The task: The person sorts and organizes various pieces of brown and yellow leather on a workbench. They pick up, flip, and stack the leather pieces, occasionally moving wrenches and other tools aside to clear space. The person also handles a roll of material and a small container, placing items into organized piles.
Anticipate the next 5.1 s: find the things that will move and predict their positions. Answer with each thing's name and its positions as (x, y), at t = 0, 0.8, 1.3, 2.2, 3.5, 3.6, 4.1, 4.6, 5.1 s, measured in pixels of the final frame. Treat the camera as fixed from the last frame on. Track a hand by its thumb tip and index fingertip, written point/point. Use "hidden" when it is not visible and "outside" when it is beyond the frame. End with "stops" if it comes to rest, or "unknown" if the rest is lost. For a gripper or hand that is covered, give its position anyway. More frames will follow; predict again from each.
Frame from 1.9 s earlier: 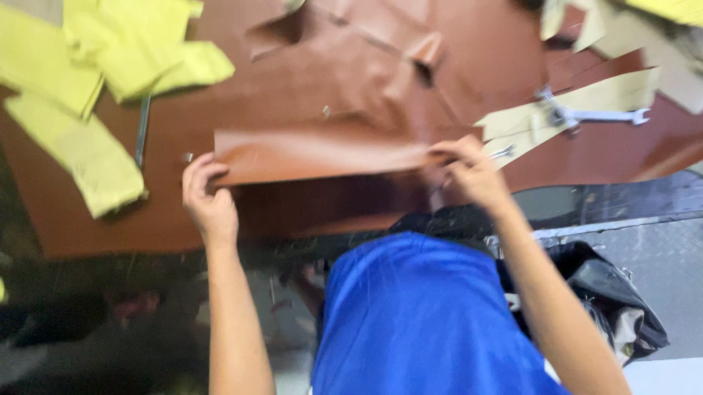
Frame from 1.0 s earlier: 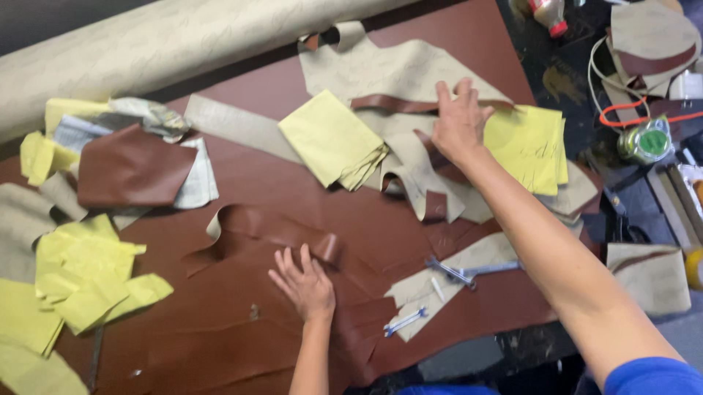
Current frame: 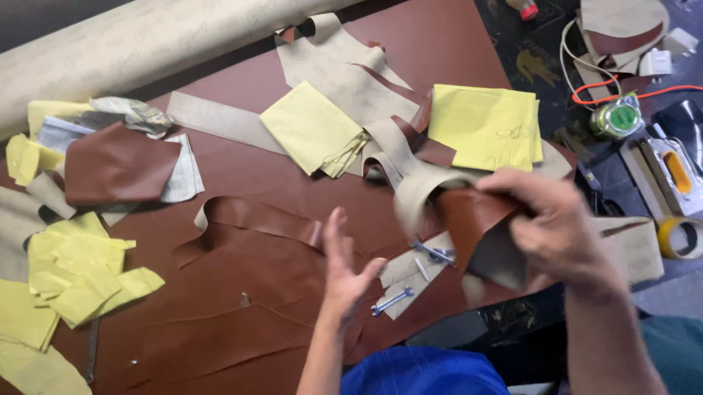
pointed brown leather piece with beige back: (467, 225) (305, 311) stops
left hand: (385, 262)/(341, 215) (216, 319)/(213, 306) (353, 349)/(355, 338) (355, 345)/(357, 329) (363, 336)/(363, 322) (365, 336)/(365, 322) (364, 337)/(365, 323) (355, 344)/(357, 330) (338, 323)/(338, 307)
right hand: (521, 212)/(490, 182) (374, 326)/(370, 302) (489, 379)/(491, 374) (430, 334)/(431, 324) (496, 371)/(503, 348) (508, 369)/(515, 350) (497, 373)/(486, 363) (494, 361)/(493, 339) (503, 376)/(500, 348)

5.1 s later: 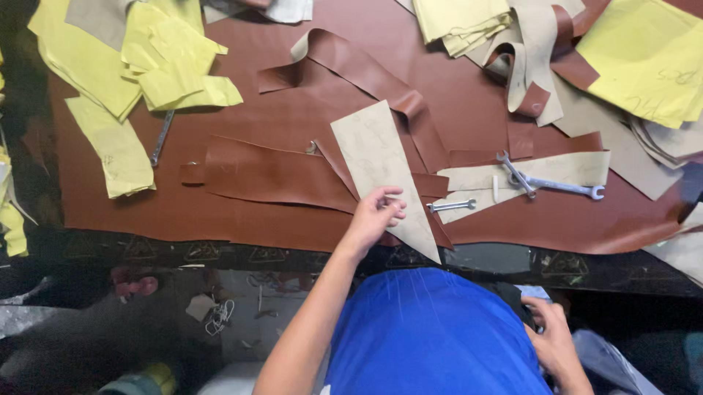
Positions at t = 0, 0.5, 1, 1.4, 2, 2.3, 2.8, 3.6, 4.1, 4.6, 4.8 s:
pointed brown leather piece with beige back: (379, 170) (379, 170) (379, 170) (379, 170) (379, 170) (370, 170) (362, 167) (335, 176) (285, 188) (299, 211) (299, 211)
pointed brown leather piece with beige back: hidden hidden hidden hidden hidden hidden hidden hidden (378, 183) (402, 181) (393, 176)
orange lighter: hidden hidden hidden (540, 308) (680, 246) (701, 257) stops
left hand: (399, 203)/(403, 191) (398, 195)/(402, 186) (402, 193)/(407, 184) (410, 191)/(415, 182) (383, 197)/(379, 183) (369, 206)/(341, 190) (388, 161)/(344, 136) (331, 171)/(325, 139) (274, 203)/(263, 190) (287, 193)/(285, 178) (345, 182)/(359, 161)
right hand: (516, 323)/(524, 301) (479, 304)/(473, 296) (494, 315)/(489, 295) (523, 307)/(524, 302) (702, 232)/outside (488, 191)/(483, 168) (401, 194)/(394, 185) (369, 215)/(370, 190) (410, 220)/(411, 206) (447, 205)/(448, 194) (430, 204)/(430, 190)

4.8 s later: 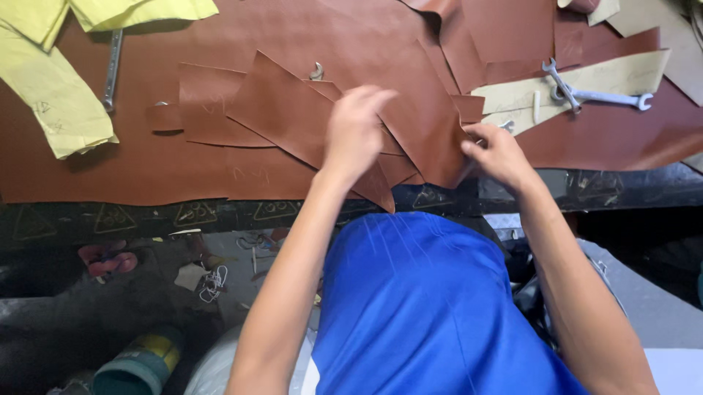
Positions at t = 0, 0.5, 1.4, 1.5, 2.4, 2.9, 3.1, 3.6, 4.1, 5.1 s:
pointed brown leather piece with beige back: (417, 115) (417, 161) (299, 133) (306, 116) (315, 137) (362, 166) (418, 171) (483, 150) (454, 152) (454, 152)
pointed brown leather piece with beige back: hidden hidden hidden hidden hidden hidden (442, 237) (575, 156) (649, 182) (649, 182)
left hand: (369, 122)/(390, 93) (397, 140)/(406, 117) (288, 133)/(299, 110) (242, 94)/(260, 80) (265, 114)/(251, 100) (382, 190)/(389, 176) (490, 184)/(497, 145) (471, 141)/(462, 132) (451, 169)/(434, 146) (668, 145)/(640, 101)
right hand: (463, 147)/(461, 131) (477, 184)/(471, 188) (346, 134)/(343, 111) (373, 119)/(377, 113) (405, 192)/(401, 184) (433, 204)/(442, 144) (449, 219)/(436, 177) (618, 181)/(615, 161) outside outside

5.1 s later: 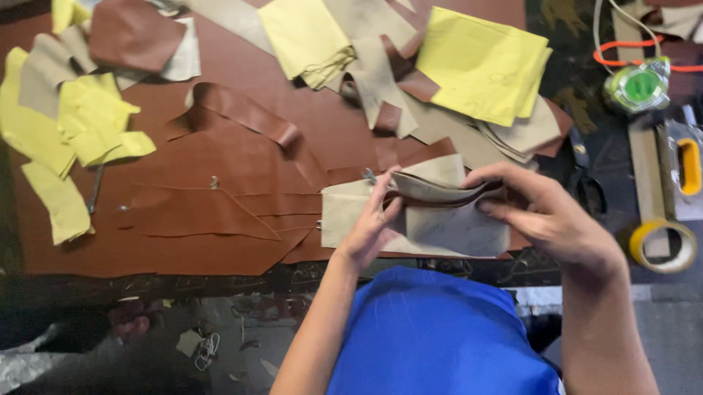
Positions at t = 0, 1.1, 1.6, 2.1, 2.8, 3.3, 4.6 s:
stack of beige-backed leather pieces: (450, 208) (379, 246) (356, 239) (341, 238) (334, 227) (459, 122) outside
left hand: (399, 205)/(396, 174) (325, 218)/(361, 219) (312, 237)/(328, 224) (320, 242)/(316, 174) (297, 184)/(286, 143) (423, 49)/(425, 9) (549, 7)/outside
right hand: (487, 209)/(470, 186) (400, 192)/(366, 196) (380, 220)/(358, 199) (366, 246)/(357, 199) (380, 284)/(378, 244) (503, 190)/(492, 195) outside

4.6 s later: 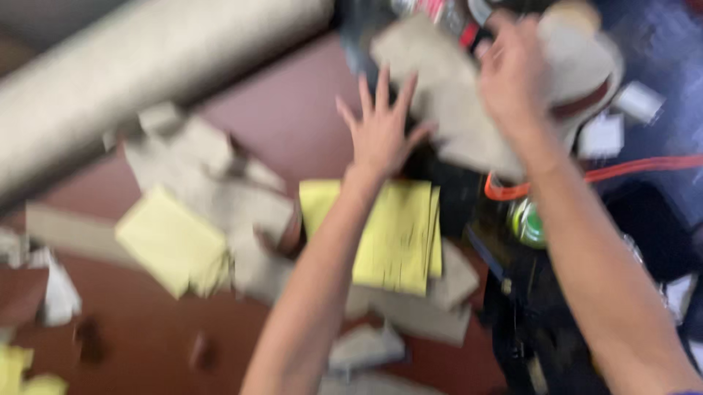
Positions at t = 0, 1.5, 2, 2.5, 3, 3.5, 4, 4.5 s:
stack of beige-backed leather pieces: (445, 93) hidden hidden hidden hidden (496, 176) (441, 123) (468, 109)
left hand: (437, 122)/(413, 66) outside outside outside outside outside outside outside
right hand: (489, 45)/(495, 31) outside outside outside outside outside (511, 186)/(527, 155) (546, 167)/(539, 154)

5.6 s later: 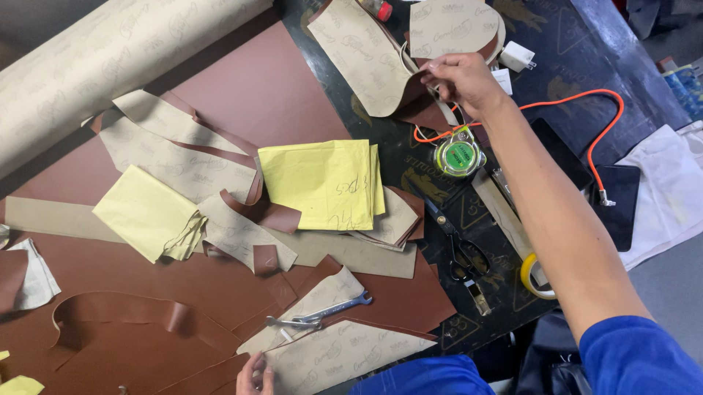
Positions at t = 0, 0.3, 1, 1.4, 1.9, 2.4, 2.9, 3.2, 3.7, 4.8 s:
stack of beige-backed leather pieces: (366, 60) (372, 64) (373, 65) (368, 68) (368, 66) (373, 68) (372, 63) (375, 72) (377, 81) (554, 80)
right hand: (432, 67)/(424, 71) (432, 109)/(452, 96) (431, 95)/(435, 84) (437, 111)/(450, 105) (440, 109)/(451, 104) (435, 99)/(446, 94) (426, 66)/(428, 57) (427, 112)/(458, 97) (408, 77)/(406, 80) (528, 117)/(533, 116)

